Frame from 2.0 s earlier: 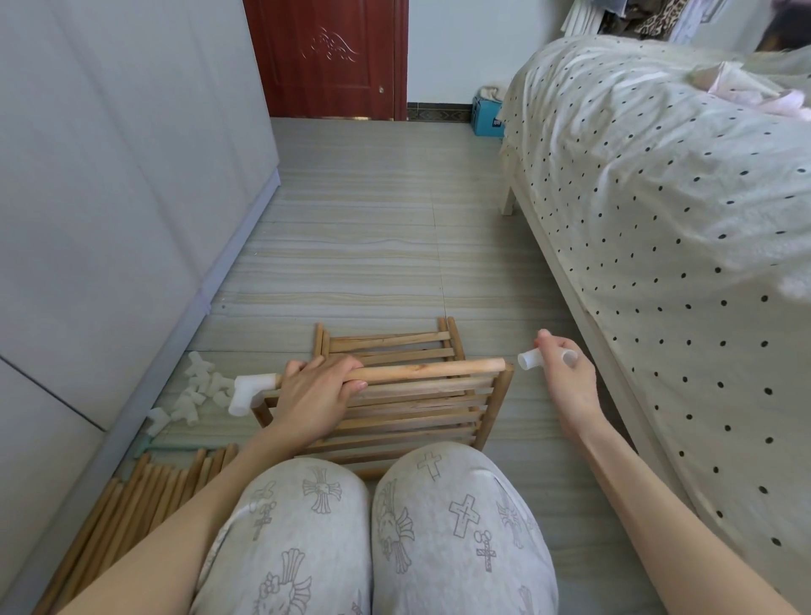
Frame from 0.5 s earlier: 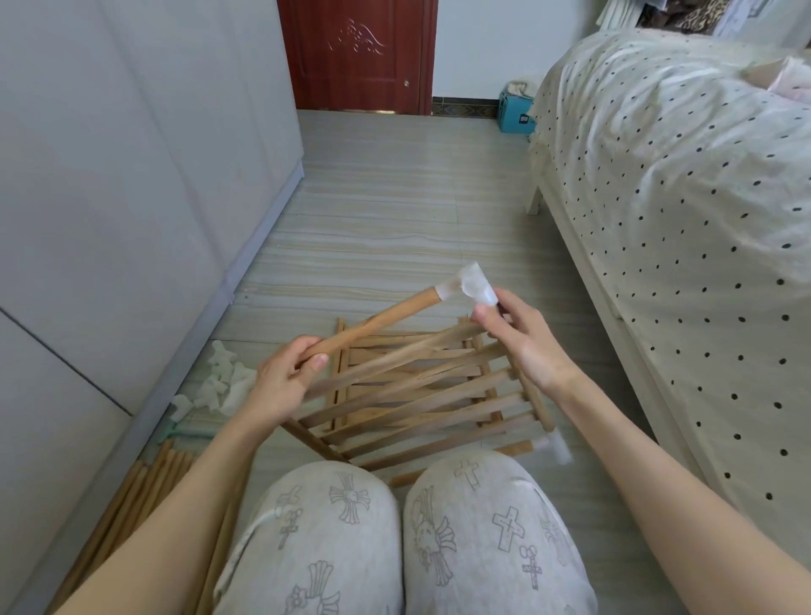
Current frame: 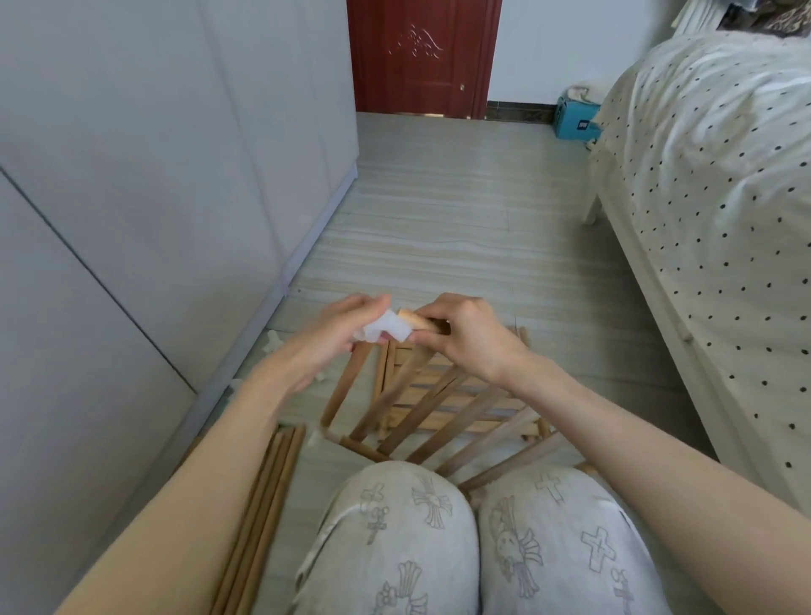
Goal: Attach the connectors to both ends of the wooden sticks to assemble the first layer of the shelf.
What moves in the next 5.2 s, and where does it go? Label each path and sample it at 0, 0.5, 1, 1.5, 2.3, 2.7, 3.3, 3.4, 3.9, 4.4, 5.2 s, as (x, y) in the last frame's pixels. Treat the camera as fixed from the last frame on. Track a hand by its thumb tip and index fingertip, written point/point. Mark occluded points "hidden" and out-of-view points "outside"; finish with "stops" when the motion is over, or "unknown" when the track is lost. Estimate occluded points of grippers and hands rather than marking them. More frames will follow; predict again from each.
slatted wooden shelf frame with white corners: (444, 412) (420, 420) (409, 432) (407, 435) (417, 442) (418, 438) (422, 437) (424, 439) (431, 431) (420, 412) (418, 381)
white plastic corner connector: (384, 327) (307, 345) (294, 361) (293, 369) (299, 403) (320, 404) (341, 409) (353, 410) (334, 404) (333, 388) (438, 286)
left hand: (396, 291)/(398, 318) (302, 311)/(319, 335) (282, 333)/(301, 351) (288, 346)/(297, 360) (308, 376)/(313, 392) (309, 378)/(314, 393) (335, 371)/(335, 391) (341, 367)/(343, 389) (349, 353)/(364, 380) (358, 342)/(389, 367) (347, 309)/(372, 357)
right hand: (408, 333)/(406, 314) (343, 341)/(348, 333) (325, 361)/(330, 354) (324, 374)/(329, 366) (332, 408)/(345, 402) (328, 411)/(358, 410) (343, 414)/(369, 417) (346, 413)/(368, 417) (396, 420)/(417, 406) (399, 401)/(431, 400) (465, 344)/(474, 354)

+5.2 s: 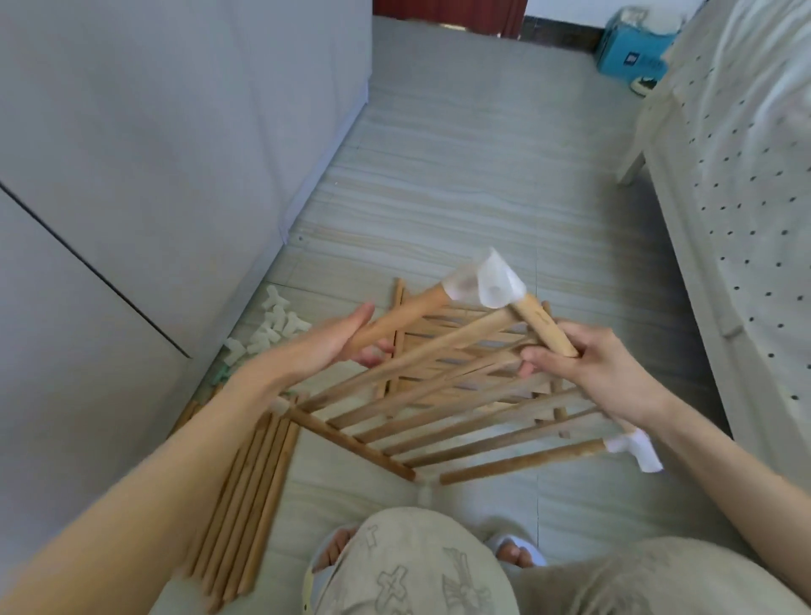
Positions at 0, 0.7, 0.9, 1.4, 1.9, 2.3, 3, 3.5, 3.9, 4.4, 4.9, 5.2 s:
slatted wooden shelf frame with white corners: (456, 393) (472, 430) (473, 429) (471, 432) (467, 429) (470, 439) (470, 442) (490, 412) (481, 458) (472, 519) (464, 456) (457, 420)
white plastic corner connector: (489, 279) (617, 398) (621, 412) hidden hidden hidden (619, 379) (607, 289) (621, 342) (562, 445) (549, 383) (536, 345)
stack of slatted wooden panels: (475, 355) (475, 355) (475, 355) (475, 355) (475, 355) (475, 355) (475, 355) (475, 355) (475, 355) (475, 355) (466, 337) (455, 321)
left hand: (374, 298)/(398, 353) (510, 340)/(463, 383) (516, 349)/(468, 384) (435, 338)/(401, 364) (401, 345)/(379, 373) (404, 328)/(394, 360) (433, 371)/(412, 378) (419, 307)/(419, 288) (363, 401)/(351, 394) (373, 453)/(362, 466) (382, 416)/(379, 396) (381, 386)/(379, 372)
right hand: (518, 356)/(525, 366) (559, 420)/(559, 428) (573, 445)/(569, 442) (549, 360)/(577, 404) (542, 360)/(550, 399) (554, 350)/(567, 388) (664, 383)/(602, 376) (602, 379)/(584, 393) (616, 422)/(598, 454) (587, 511)/(574, 516) (564, 450)/(550, 440) (544, 412)/(537, 401)

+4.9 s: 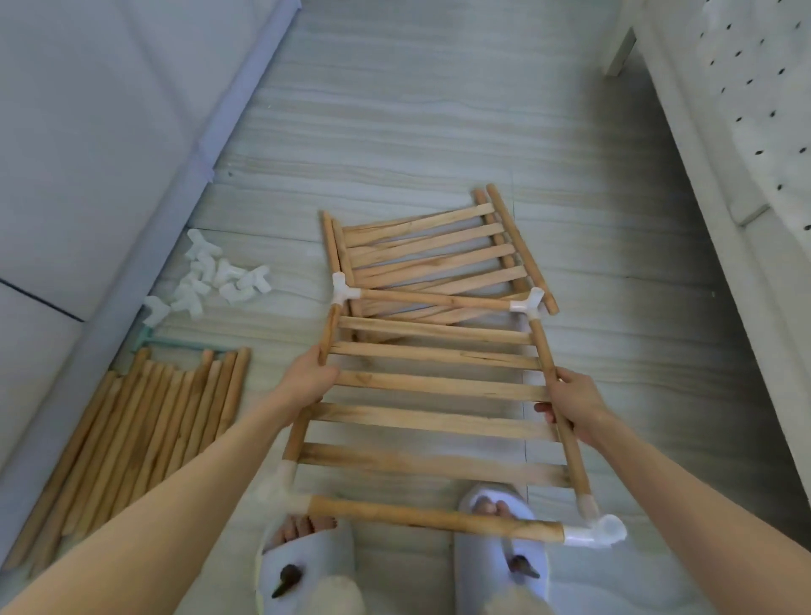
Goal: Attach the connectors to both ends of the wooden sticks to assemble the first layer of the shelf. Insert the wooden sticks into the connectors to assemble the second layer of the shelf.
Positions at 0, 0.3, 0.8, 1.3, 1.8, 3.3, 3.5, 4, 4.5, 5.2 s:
slatted wooden shelf frame with white corners: (435, 399) (425, 360) (464, 411) (502, 449) (481, 453) (406, 363) stops
white plastic corner connector: (531, 303) (516, 262) (534, 309) (561, 333) (546, 340) (490, 276) stops
stack of slatted wooden panels: (431, 262) (419, 247) (421, 222) stops
round wooden stick: hidden hidden hidden hidden hidden (59, 459) (59, 459) (70, 445) (91, 425) (86, 382)
left hand: (331, 364)/(330, 342) (331, 330)/(331, 314) (352, 371)/(341, 361) (395, 410)/(369, 404) (375, 415)/(355, 408) (133, 460)/(123, 428) (95, 467)/(67, 443) (122, 440)/(76, 424) (135, 444)/(81, 418) (128, 396)/(112, 395)
right hand: (552, 379)/(537, 370) (529, 339)/(520, 329) (578, 382)/(567, 367) (613, 395)/(603, 394) (599, 400)/(585, 404) (259, 423)/(254, 394) (276, 456)/(260, 418) (278, 454)/(259, 419) (283, 449)/(257, 419) (267, 448)/(263, 426)

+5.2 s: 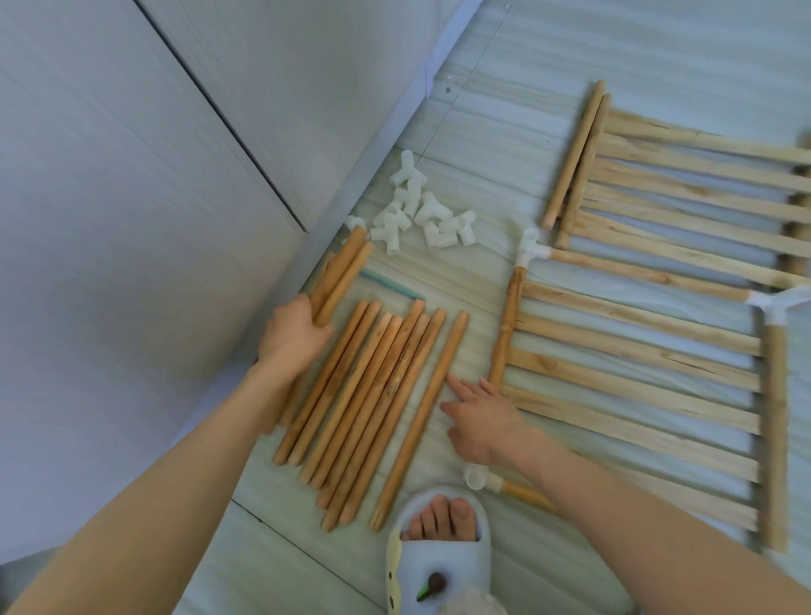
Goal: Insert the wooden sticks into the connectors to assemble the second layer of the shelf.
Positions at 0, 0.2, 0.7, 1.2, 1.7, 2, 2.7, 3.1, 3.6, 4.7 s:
round wooden stick: (317, 330) (404, 324) (775, 271) outside outside outside outside stops
round wooden stick: (308, 323) (427, 318) (662, 322) (635, 311) (623, 298) (611, 297) (609, 278) (578, 270) (627, 130) (562, 165)
round wooden stick: (323, 314) (410, 283) (705, 276) (658, 260) (631, 260) (618, 263) (596, 257) (567, 246) (468, 250) (460, 255)
round wooden stick: (313, 304) (393, 267) (660, 260) (623, 260) (599, 258) (589, 259) (568, 256) (537, 247) (450, 257) (444, 264)
left hand: (330, 322)/(314, 314) (429, 291)/(423, 289) (662, 293)/(663, 275) (618, 281)/(608, 272) (603, 271)/(586, 265) (593, 273)/(578, 268) (565, 263)/(568, 252) (547, 257)/(557, 243) (468, 264)/(469, 250) (465, 274)/(467, 259)
right hand: (447, 421)/(438, 392) (435, 368)/(434, 352) (714, 311)/(714, 317) outside outside outside (652, 325)/(640, 319) (546, 316)/(540, 317) (571, 179)/(572, 174) (525, 216)/(542, 215)

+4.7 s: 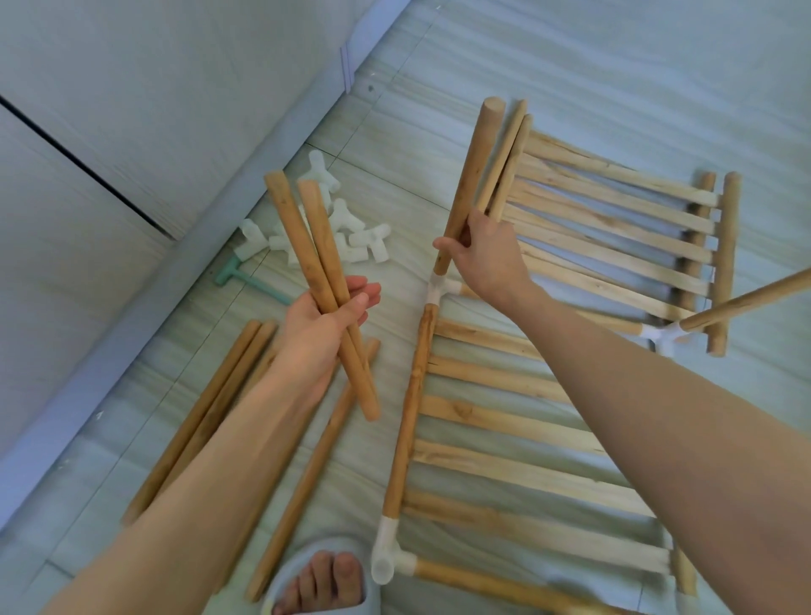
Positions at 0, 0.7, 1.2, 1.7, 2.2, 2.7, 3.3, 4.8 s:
round wooden stick: (468, 186) (482, 152) stops
round wooden stick: (338, 289) (369, 328) (437, 439) (389, 494) (328, 566) (357, 542) stops
round wooden stick: (323, 297) (346, 332) (238, 393) (208, 397) (213, 399) (313, 364) outside outside
left hand: (362, 301)/(366, 283) (387, 316)/(384, 291) (301, 340)/(302, 328) (278, 345)/(277, 335) (278, 344)/(279, 336) (365, 311)/(389, 324) outside (500, 514)/(521, 449)
right hand: (435, 236)/(453, 236) (395, 398)/(386, 387) (373, 479)/(367, 469) (358, 500)/(350, 491) (347, 502)/(342, 484) (390, 470)/(385, 446) (623, 441)/(628, 448) outside

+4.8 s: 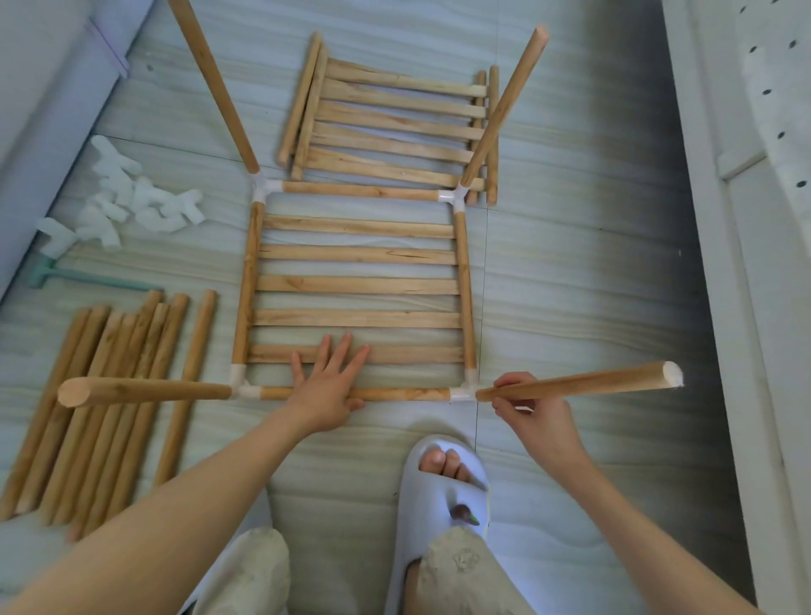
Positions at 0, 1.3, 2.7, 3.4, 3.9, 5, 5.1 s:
round wooden stick: (580, 383) (540, 408) (535, 434) stops
white plastic corner connector: (154, 220) (154, 220) (154, 220) (154, 220) (177, 231) hidden hidden
left hand: (360, 396)/(365, 341) (359, 394)/(366, 341) (158, 300)/(215, 276) (140, 295)/(121, 264) (166, 232)/(164, 229) unknown
right hand: (496, 401)/(496, 390) (486, 400)/(497, 410) (304, 296)/(328, 316) (278, 300)/(275, 261) (291, 314)/(291, 273) unknown

